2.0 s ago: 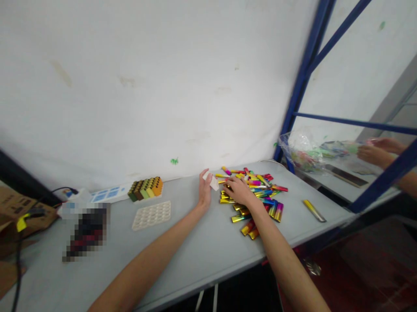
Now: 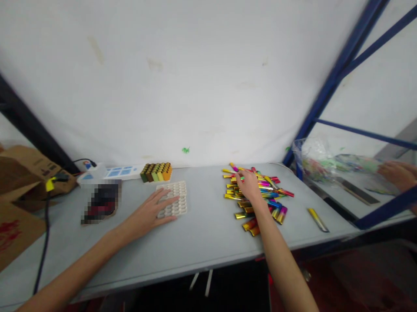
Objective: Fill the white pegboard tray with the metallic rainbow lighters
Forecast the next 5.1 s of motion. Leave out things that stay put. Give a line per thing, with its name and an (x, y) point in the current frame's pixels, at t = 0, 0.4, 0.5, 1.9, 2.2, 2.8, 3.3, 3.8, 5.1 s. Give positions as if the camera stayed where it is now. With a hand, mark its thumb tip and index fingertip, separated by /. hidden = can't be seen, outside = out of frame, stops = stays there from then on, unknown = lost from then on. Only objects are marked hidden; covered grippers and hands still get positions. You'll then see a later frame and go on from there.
white pegboard tray: (173, 205) (197, 201) (197, 202) (198, 188) (197, 192) (196, 192) (196, 195) (197, 198) (195, 204)
white pegboard tray: (173, 188) (196, 184) (195, 185) (200, 175) (199, 176) (196, 177) (197, 179) (198, 182) (193, 186)
left hand: (173, 216)/(178, 199) (198, 211)/(202, 194) (198, 210)/(202, 195) (205, 188)/(206, 173) (205, 184)/(206, 171) (204, 187)/(203, 175) (204, 189)/(203, 178) (206, 192)/(205, 180) (189, 219)/(192, 184)
right hand: (237, 174)/(236, 177) (249, 173)/(248, 175) (249, 173)/(247, 175) (246, 173)/(244, 175) (245, 173)/(244, 177) (245, 173)/(243, 176) (245, 173)/(243, 176) (243, 173)/(242, 175) (235, 169)/(234, 167)

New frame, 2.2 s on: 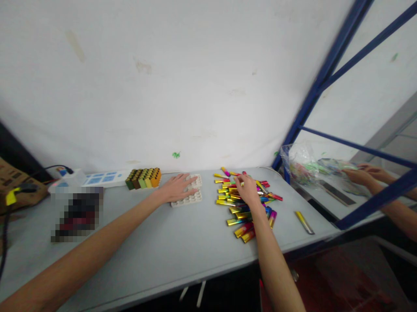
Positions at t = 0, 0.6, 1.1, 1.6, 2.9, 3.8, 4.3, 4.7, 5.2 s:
white pegboard tray: (187, 198) (186, 199) (187, 202) (188, 205) (185, 211) (193, 216) stops
white pegboard tray: (190, 183) (187, 183) (188, 186) (188, 188) (183, 193) (190, 200) stops
magenta and gold metallic lighter: hidden hidden hidden hidden (224, 172) (145, 187) (154, 190) (158, 189) (158, 190)
left hand: (196, 190)/(197, 177) (195, 193)/(194, 181) (195, 195)/(194, 183) (196, 199)/(195, 186) (178, 228)/(182, 191) (182, 233)/(180, 185) (181, 235)/(181, 185) (181, 235)/(182, 187) (182, 231)/(178, 183)
right hand: (236, 178)/(235, 182) (236, 178)/(234, 182) (236, 178)/(234, 181) (235, 178)/(233, 180) (227, 174)/(226, 172) (190, 181)/(188, 175) (178, 187)/(178, 184) stops

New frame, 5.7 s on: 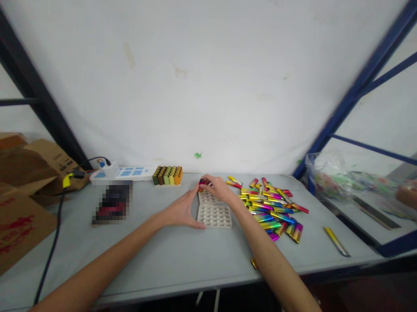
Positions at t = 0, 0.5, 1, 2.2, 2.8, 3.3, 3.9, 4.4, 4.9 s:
white pegboard tray: (214, 217) (215, 215) (213, 208) (209, 205) (208, 205) (209, 204) (208, 206) (210, 208) (210, 214)
white pegboard tray: (210, 198) (212, 191) (211, 188) (211, 189) (210, 188) (212, 189) (211, 194) stops
magenta and gold metallic lighter: hidden hidden hidden hidden hidden hidden hidden (266, 242) (256, 212)
left hand: (204, 228)/(199, 183) (204, 224)/(202, 185) (205, 216)/(201, 189) (203, 212)/(201, 204) (203, 213)/(205, 197) (204, 214)/(203, 201) (204, 215)/(202, 202) (206, 218)/(202, 203) (205, 225)/(204, 208)
right hand: (200, 186)/(198, 182) (217, 185)/(217, 183) (217, 194)/(218, 192) (217, 193)/(217, 194) (217, 195)/(217, 195) (216, 188)/(215, 189) (245, 139)/(240, 148) (272, 246)/(265, 237) (258, 216)/(255, 210)

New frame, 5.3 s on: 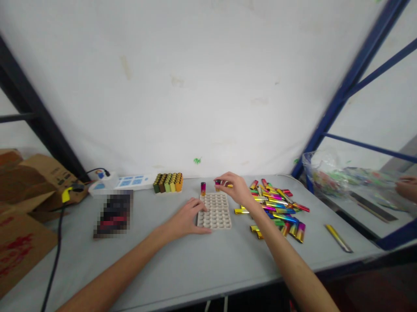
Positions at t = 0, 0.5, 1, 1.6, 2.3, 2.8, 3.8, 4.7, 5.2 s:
magenta and gold metallic lighter: (221, 184) (213, 191) (212, 189) (211, 188) (207, 189) stops
blue and gold metallic lighter: hidden hidden hidden hidden hidden hidden (248, 202) (217, 186) (217, 188)
right hand: (216, 186)/(214, 182) (208, 190)/(213, 189) (205, 187)/(210, 187) (207, 188)/(206, 178) (209, 192)/(201, 181) (246, 174)/(249, 182) (246, 204)/(240, 199) (215, 188)/(211, 183) (213, 186)/(216, 185)

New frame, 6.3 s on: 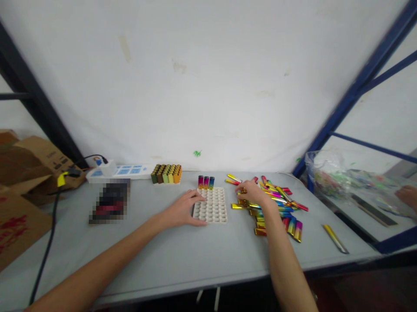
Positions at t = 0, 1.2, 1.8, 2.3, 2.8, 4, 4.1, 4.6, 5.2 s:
green and gold metallic lighter: (242, 192) (227, 178) (223, 184) (219, 185) stops
red and gold metallic lighter: (233, 178) (233, 178) (233, 178) (233, 178) (233, 178) (234, 180) (235, 177) (234, 178) (226, 184)
right hand: (239, 195)/(236, 192) (225, 178)/(223, 179) (220, 187)/(221, 178) (216, 189)/(216, 185) (217, 192)/(217, 190) (233, 185)/(233, 183) (233, 179)/(232, 178) (225, 180)/(225, 177) (220, 185)/(223, 190)

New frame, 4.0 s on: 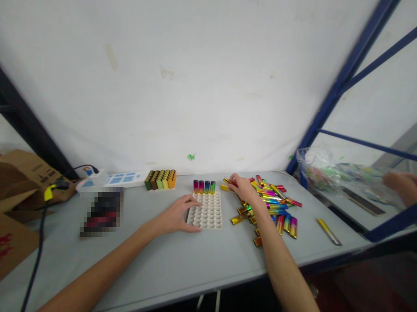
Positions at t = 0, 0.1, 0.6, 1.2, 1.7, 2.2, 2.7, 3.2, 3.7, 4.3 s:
red and gold metallic lighter: (229, 182) (229, 178) (228, 179) (220, 186) (220, 187) (218, 184) stops
rainbow and gold metallic lighter: (226, 188) (226, 188) (226, 188) hidden hidden (228, 186) (231, 174) (221, 177) (204, 189) (196, 190)
left hand: (199, 231)/(203, 208) (199, 232)/(203, 208) (200, 231)/(203, 208) (200, 232)/(203, 207) (200, 231)/(203, 207) (201, 230)/(204, 207) (204, 228)/(206, 205) (206, 229)/(207, 205) stops
right hand: (229, 187)/(229, 185) (228, 181)/(227, 179) (220, 182)/(220, 180) (216, 188)/(219, 192) (217, 194)/(219, 193) (230, 188)/(228, 184) (231, 177)/(232, 172) (217, 180)/(215, 176) (202, 189)/(202, 187) (197, 190)/(193, 180)

